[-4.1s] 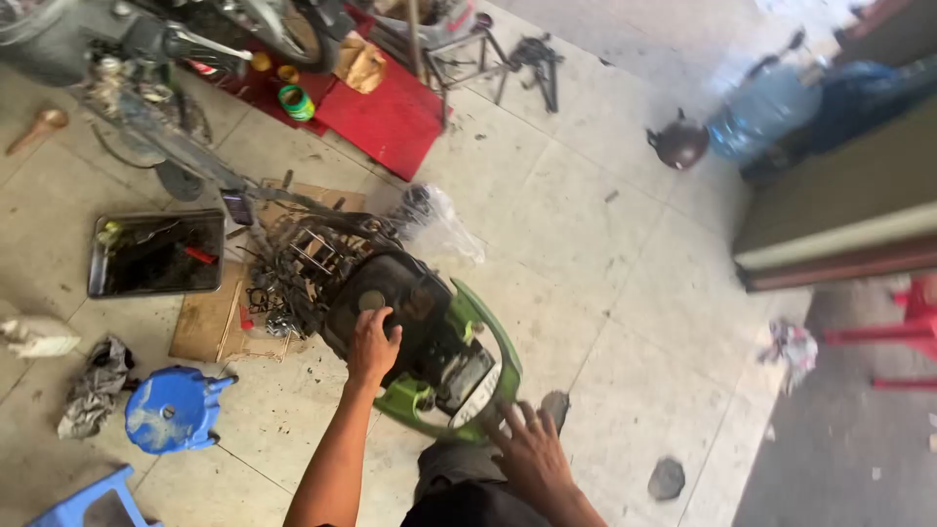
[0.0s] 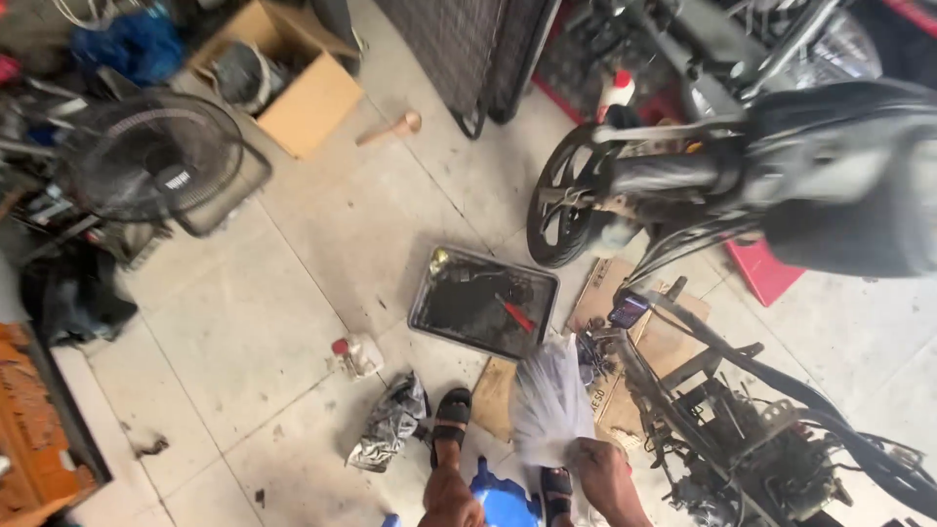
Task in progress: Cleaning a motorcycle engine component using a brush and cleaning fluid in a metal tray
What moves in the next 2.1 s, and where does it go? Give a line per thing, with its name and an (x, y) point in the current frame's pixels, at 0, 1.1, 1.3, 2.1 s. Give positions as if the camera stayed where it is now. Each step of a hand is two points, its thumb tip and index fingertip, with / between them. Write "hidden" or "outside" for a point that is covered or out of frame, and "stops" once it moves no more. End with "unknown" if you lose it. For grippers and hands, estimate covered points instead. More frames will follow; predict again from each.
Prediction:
clear plastic bag of engine parts: (552, 398) (426, 351) (374, 330) (337, 337)
left hand: (491, 493)/(475, 484) (392, 328)/(397, 327) (351, 317)/(352, 308) (349, 340)/(327, 315)
right hand: (577, 455)/(568, 451) (641, 438)/(637, 414) (659, 437)/(669, 418) (587, 319)/(622, 317)

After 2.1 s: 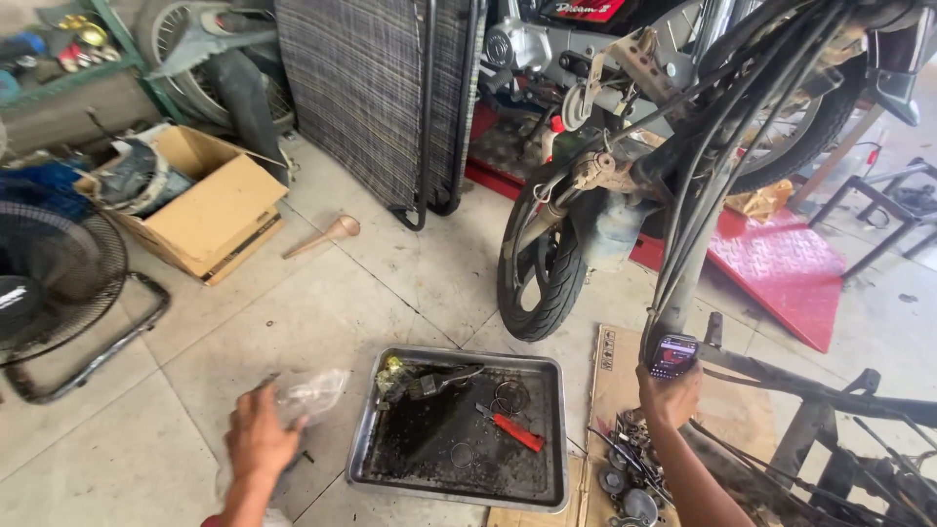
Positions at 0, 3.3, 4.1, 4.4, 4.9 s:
clear plastic bag of engine parts: (290, 417) (322, 525) (312, 432) (291, 450) (235, 487)
left hand: (305, 419)/(275, 383) outside outside/(354, 522) outside outside
right hand: (641, 368)/(689, 361) outside (438, 438)/(437, 421) (411, 454)/(419, 447) (413, 466)/(412, 465)

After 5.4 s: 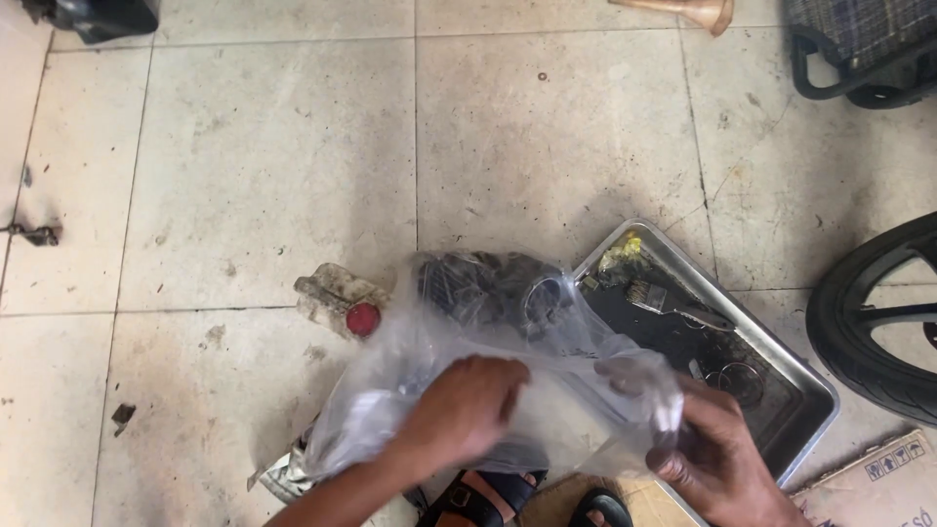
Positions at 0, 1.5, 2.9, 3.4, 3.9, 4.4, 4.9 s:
clear plastic bag of engine parts: (483, 359) (482, 334) (476, 342) stops
metal engine cylinder head: hidden (502, 338) (629, 365) (639, 358) (622, 361) (612, 353) (644, 354)
left hand: (499, 391)/(515, 386) (494, 337)/(502, 278) (599, 315)/(605, 337) (616, 335)/(605, 337) (614, 355)/(583, 332) (598, 352)/(574, 332) (645, 389)/(662, 348)
right hand: (641, 460)/(620, 402) (616, 372)/(608, 334) (664, 389)/(658, 378) (654, 368)/(651, 378) (652, 387)/(671, 386) (629, 372)/(632, 359) (653, 385)/(660, 371)

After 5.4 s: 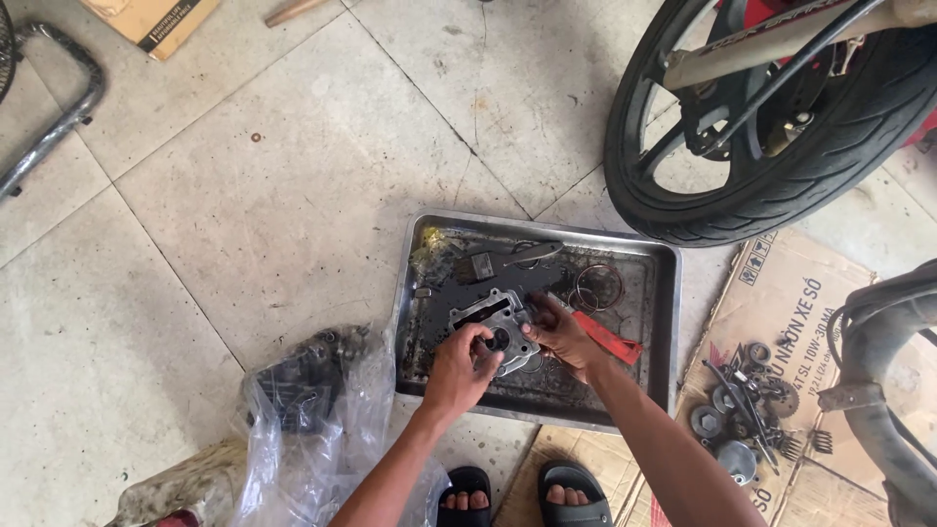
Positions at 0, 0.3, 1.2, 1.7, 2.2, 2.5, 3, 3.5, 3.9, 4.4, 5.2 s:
metal engine cylinder head: (493, 331) (491, 331) (449, 313) (440, 310) (439, 309) (438, 314) (445, 307) (441, 314) (395, 306) (455, 295) (436, 327)
cleaning paintbrush: (505, 261) (505, 261) (505, 261) (505, 261) (505, 261) (505, 261) (505, 261) (503, 262) (505, 283) (524, 301) (551, 331)
left hand: (498, 355)/(490, 336) (496, 353)/(492, 331) (458, 324)/(448, 309) (441, 314)/(430, 307) (428, 317)/(426, 319) (432, 328)/(423, 328) (438, 317)/(423, 316) (433, 329)/(414, 334) (385, 305)/(389, 294) (423, 262)/(431, 271) (471, 329)/(469, 297)
right hand: (518, 328)/(528, 297) (515, 331)/(525, 299) (471, 309)/(476, 298) (460, 310)/(469, 292) (459, 315)/(470, 301) (458, 319)/(471, 304) (467, 311)/(478, 296) (533, 265)/(522, 250) (517, 294)/(515, 284) (521, 327)/(520, 298) (536, 341)/(537, 324)

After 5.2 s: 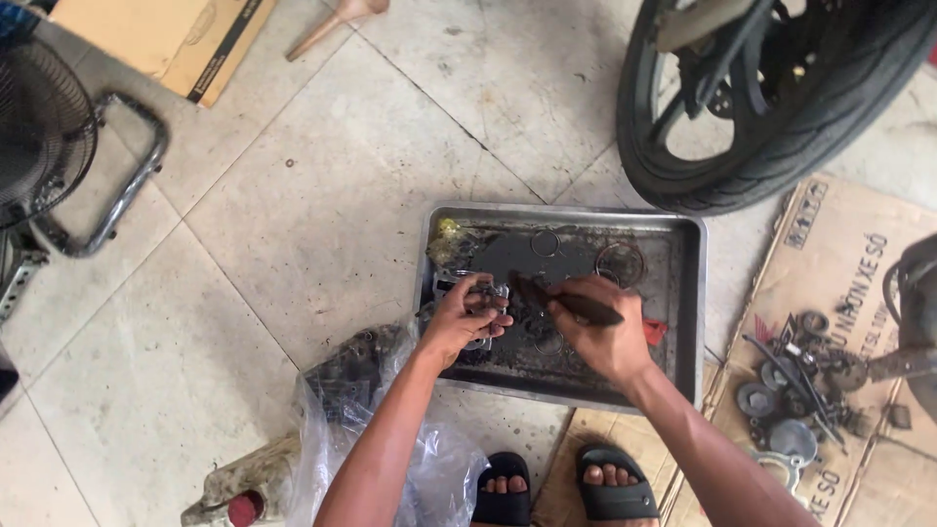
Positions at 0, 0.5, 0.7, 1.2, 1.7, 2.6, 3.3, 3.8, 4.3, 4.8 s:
cleaning paintbrush: (564, 302) (542, 311) (539, 309) (561, 277) (556, 293) (540, 296) (549, 295) (547, 300) (552, 301) (530, 321)
left hand: (494, 310)/(490, 280) (499, 310)/(496, 289) (499, 312)/(496, 288) (484, 304)/(480, 286) (486, 305)/(482, 280) (495, 316)/(488, 294) (491, 311)/(491, 291) (491, 312)/(492, 291) (487, 316)/(485, 288) (512, 325)/(501, 297)
right hand: (548, 313)/(546, 296) (530, 327)/(523, 313) (534, 327)/(525, 312) (547, 291)/(548, 279) (543, 308)/(541, 296) (531, 309)/(530, 297) (536, 313)/(535, 300) (530, 317)/(528, 306) (546, 313)/(546, 300) (521, 327)/(514, 318)

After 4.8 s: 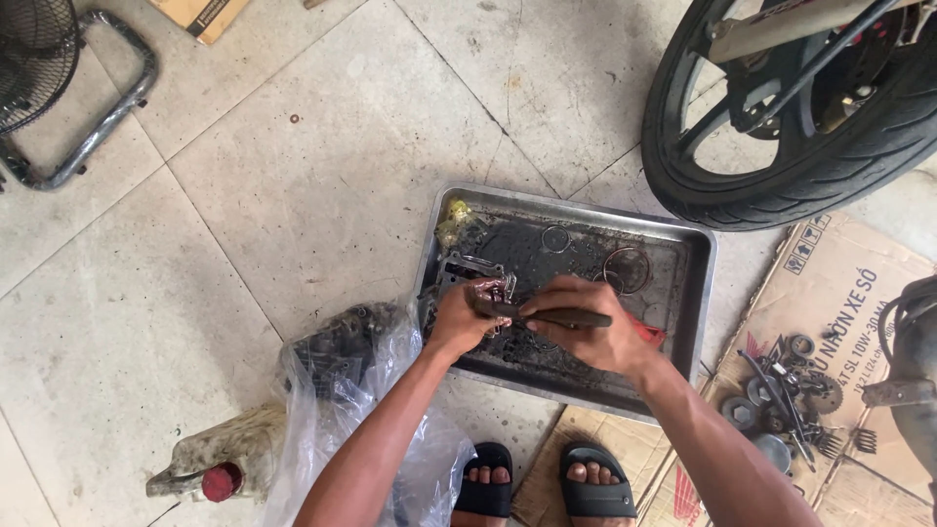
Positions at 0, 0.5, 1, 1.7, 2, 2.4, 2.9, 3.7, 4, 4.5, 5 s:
metal engine cylinder head: (471, 293) (471, 293) (471, 293) (480, 292) (500, 292) (508, 291) (510, 291) (493, 261) stops
cleaning paintbrush: (545, 315) (538, 319) (578, 295) (583, 297) (548, 307) (559, 301) (557, 294) (568, 281) (555, 286) (554, 295) (539, 316)
small oily metal engine part: (488, 303) (484, 303) (427, 283) hidden hidden hidden hidden hidden hidden hidden hidden
left hand: (512, 316)/(503, 286) (495, 320)/(496, 287) (450, 281)/(438, 279) (456, 332)/(462, 251) (483, 332)/(488, 253) (488, 331)/(495, 251) (485, 330)/(498, 252) (489, 302)/(468, 227) (484, 302)/(475, 227) (480, 308)/(482, 230) (479, 304)/(485, 227)
right hand: (534, 319)/(530, 309) (535, 322)/(527, 312) (565, 304)/(573, 291) (570, 306)/(571, 293) (538, 314)/(540, 301) (545, 312)/(546, 298) (547, 304)/(549, 293) (557, 291)/(560, 282) (543, 298)/(546, 285) (542, 304)/(546, 295) (529, 324)/(530, 313)

